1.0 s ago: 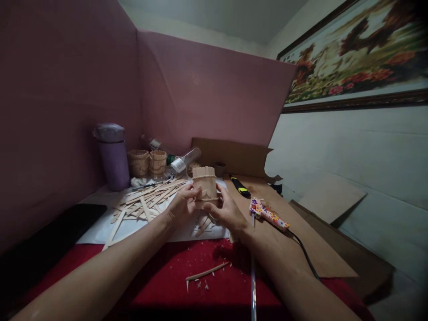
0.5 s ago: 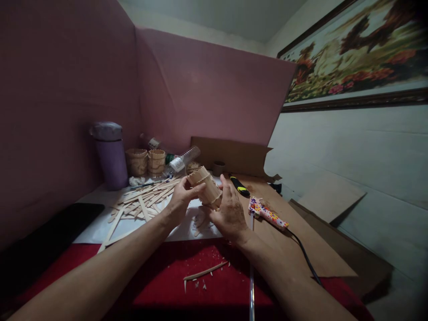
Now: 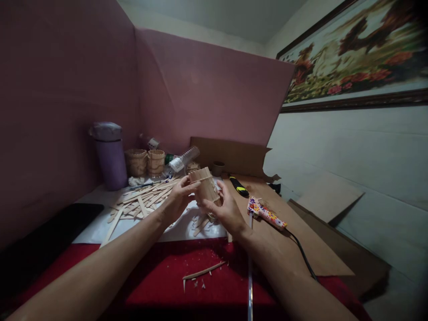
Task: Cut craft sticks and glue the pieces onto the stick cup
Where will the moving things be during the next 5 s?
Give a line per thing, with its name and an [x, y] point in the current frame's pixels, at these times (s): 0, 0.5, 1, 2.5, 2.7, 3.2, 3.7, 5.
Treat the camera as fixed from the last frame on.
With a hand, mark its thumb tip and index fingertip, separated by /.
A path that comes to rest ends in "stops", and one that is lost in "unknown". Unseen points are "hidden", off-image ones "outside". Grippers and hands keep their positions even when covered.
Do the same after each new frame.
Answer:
wooden craft stick cup with flower decoration: [205, 187] [204, 188] [186, 178] [188, 187] stops
left hand: [201, 182]/[203, 175] [200, 177]/[198, 174] [187, 168]/[177, 162] [176, 164]/[178, 167] [180, 166]/[180, 166] [181, 168]/[176, 164] [198, 185]/[182, 164] [187, 173]/[182, 168]
right hand: [202, 200]/[215, 180] [205, 197]/[215, 179] [226, 183]/[222, 189] [230, 182]/[228, 184] [225, 185]/[224, 188] [229, 184]/[229, 183] [223, 187]/[221, 189] [220, 190]/[218, 191]

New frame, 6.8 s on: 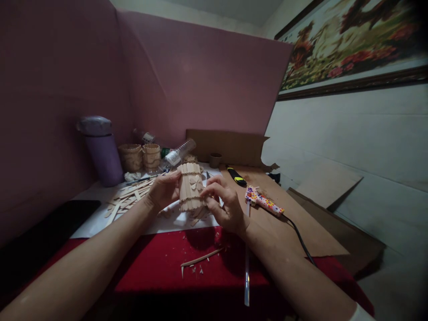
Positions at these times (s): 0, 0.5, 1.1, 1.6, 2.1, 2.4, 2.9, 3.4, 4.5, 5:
wooden craft stick cup with flower decoration: [191, 186] [190, 186] [186, 181] [186, 175] [194, 179] [191, 178] [183, 174] [178, 172] [178, 177] [178, 177]
left hand: [182, 172]/[191, 170] [181, 172]/[192, 167] [176, 164]/[194, 165] [175, 162]/[184, 160] [185, 167]/[186, 167] [182, 167]/[179, 167] [180, 161]/[168, 162] [189, 171]/[172, 155] [223, 203]/[226, 212] [213, 189]/[206, 201]
right hand: [207, 196]/[202, 198] [205, 190]/[204, 194] [228, 174]/[227, 179] [214, 182]/[214, 192] [202, 190]/[206, 199] [212, 183]/[216, 197] [224, 172]/[229, 186] [280, 156]/[267, 169] [212, 177]/[211, 208] [227, 164]/[230, 182]

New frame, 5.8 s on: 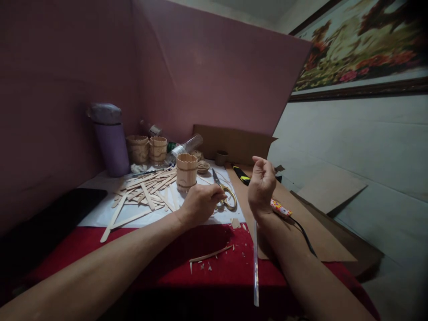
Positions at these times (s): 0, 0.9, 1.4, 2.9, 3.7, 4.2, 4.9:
left hand: [226, 194]/[221, 202] [218, 196]/[232, 199] [223, 186]/[218, 198] [219, 183]/[215, 191] unknown
right hand: [260, 161]/[251, 160] [231, 178]/[227, 171] [229, 173]/[231, 184] [220, 178]/[225, 189] [218, 179]/[223, 188] stops

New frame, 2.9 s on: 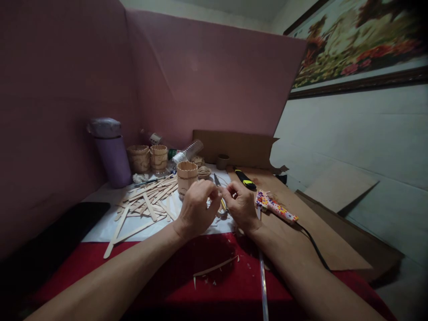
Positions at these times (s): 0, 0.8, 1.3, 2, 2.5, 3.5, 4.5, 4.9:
wooden craft stick cup with flower decoration: [187, 178] [187, 178] [187, 179] [187, 180] [192, 181] [205, 185] [202, 189] [203, 189]
right hand: [221, 186]/[227, 197] [220, 187]/[225, 195] [220, 188]/[224, 196] [219, 188]/[223, 197] [219, 180]/[224, 189] [199, 201]/[216, 169] [195, 205]/[212, 174] [194, 208]/[210, 177]

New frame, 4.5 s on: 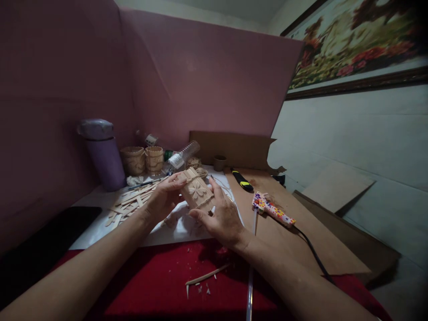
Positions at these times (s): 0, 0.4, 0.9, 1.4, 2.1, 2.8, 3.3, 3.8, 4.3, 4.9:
wooden craft stick cup with flower decoration: [197, 192] [198, 192] [198, 197] [195, 200] [198, 197] [195, 198] [195, 191] [196, 197] stops
left hand: [187, 180]/[192, 175] [188, 180]/[192, 177] [191, 180]/[191, 178] [196, 184]/[190, 175] [189, 178]/[191, 176] [197, 184]/[191, 173] [186, 176]/[189, 174] [194, 181]/[189, 173] stops
right hand: [189, 210]/[207, 177] [188, 212]/[205, 180] [210, 195]/[205, 195] [209, 200]/[205, 204] [222, 195]/[221, 195] [212, 202]/[206, 206] [232, 190]/[231, 192] [209, 197]/[206, 202] [213, 201]/[210, 205] [209, 198]/[207, 203]

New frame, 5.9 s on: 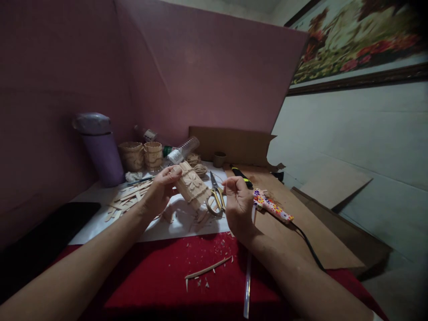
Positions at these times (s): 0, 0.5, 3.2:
wooden craft stick cup with flower decoration: [192, 185] [182, 178] [182, 184]
left hand: [184, 171]/[185, 168] [175, 167]/[171, 163] [181, 173]/[182, 162]
right hand: [228, 181]/[224, 186] [218, 201]/[216, 193] unknown

